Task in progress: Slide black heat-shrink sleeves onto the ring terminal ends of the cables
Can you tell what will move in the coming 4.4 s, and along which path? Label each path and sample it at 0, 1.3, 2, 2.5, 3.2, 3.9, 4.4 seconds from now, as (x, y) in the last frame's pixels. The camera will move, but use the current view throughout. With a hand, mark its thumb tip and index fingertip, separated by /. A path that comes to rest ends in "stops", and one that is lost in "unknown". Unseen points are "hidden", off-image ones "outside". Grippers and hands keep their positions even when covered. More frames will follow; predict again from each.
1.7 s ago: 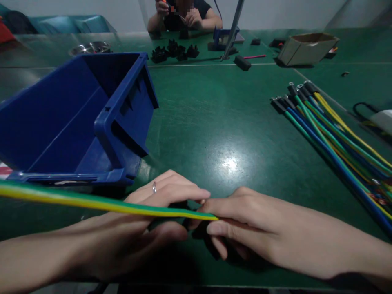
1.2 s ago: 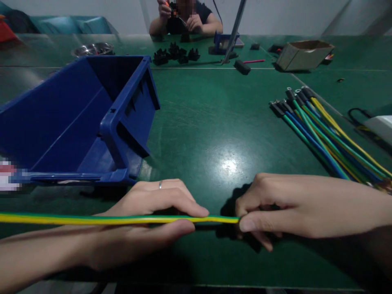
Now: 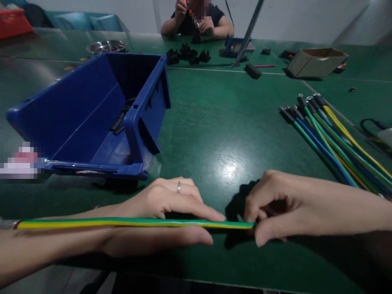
green-yellow cable with ring terminal: (135, 222) (177, 210) (214, 203) (214, 223) (208, 199) (217, 199) (212, 201)
left hand: (213, 240)/(222, 225) (210, 216)/(212, 223) (210, 202)/(205, 216) (223, 237)/(209, 240) (218, 180)/(201, 206) (200, 172)/(193, 215) (205, 181)/(183, 217)
right hand: (248, 249)/(253, 246) (214, 205)/(256, 237) (218, 202)/(216, 231) (207, 227)/(247, 244) (211, 199)/(249, 214) (227, 206)/(232, 224) (215, 207)/(203, 209)

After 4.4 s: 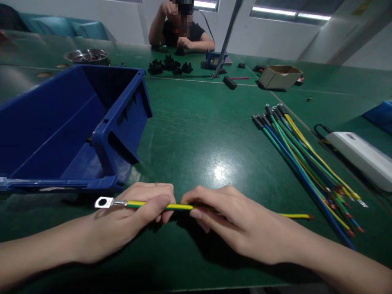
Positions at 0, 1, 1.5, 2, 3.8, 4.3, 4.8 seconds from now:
green-yellow cable with ring terminal: (186, 207) (196, 177) (198, 174) (193, 181) (209, 166) (206, 173) (203, 177)
black heat-shrink sleeve: hidden hidden hidden hidden hidden (154, 156) (161, 164)
right hand: (187, 213)/(178, 217) (196, 186)/(194, 203) (199, 179)/(192, 194) (190, 186)/(214, 206) (207, 172)/(209, 190) (205, 183)/(197, 190) (203, 187)/(203, 201)

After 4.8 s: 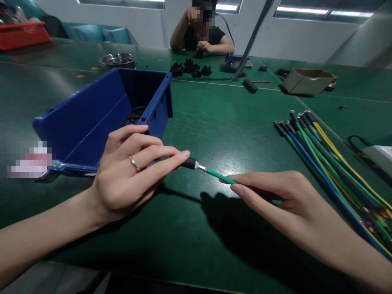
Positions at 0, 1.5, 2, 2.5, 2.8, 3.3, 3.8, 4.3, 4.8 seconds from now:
green-yellow cable with ring terminal: (227, 180) (218, 203) (214, 205) (226, 192) (224, 195) (222, 197) (222, 200) stops
black heat-shrink sleeve: (187, 163) (192, 196) (190, 198) (200, 181) (199, 185) (200, 190) (201, 194) stops
left hand: (162, 167)/(195, 153) (180, 193)/(193, 182) (181, 196)/(192, 188) (189, 186)/(189, 158) (183, 179)/(188, 172) (186, 183)/(191, 179) (183, 187)/(191, 182) (177, 189)/(190, 183) (182, 187)/(190, 181)
right hand: (227, 189)/(224, 203) (220, 211)/(214, 216) (217, 212)/(215, 223) (222, 199)/(222, 213) (226, 202)/(219, 210) (226, 204)/(221, 217) (221, 205)/(223, 222) (223, 209)/(203, 188) (227, 207)/(197, 196)

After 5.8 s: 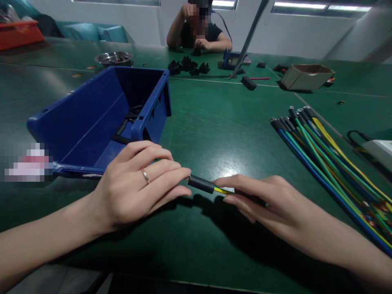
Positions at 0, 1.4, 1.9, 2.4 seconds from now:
green-yellow cable with ring terminal: (223, 191) (228, 201) (222, 204) (216, 207)
black heat-shrink sleeve: (201, 184) (206, 196) (203, 201) (201, 203)
left hand: (186, 182)/(185, 172) (185, 188)/(188, 184) (190, 198)/(188, 185) (192, 195)/(182, 193)
right hand: (222, 200)/(206, 193) (220, 204)/(224, 210) (217, 205)/(229, 219) (211, 208)/(225, 223)

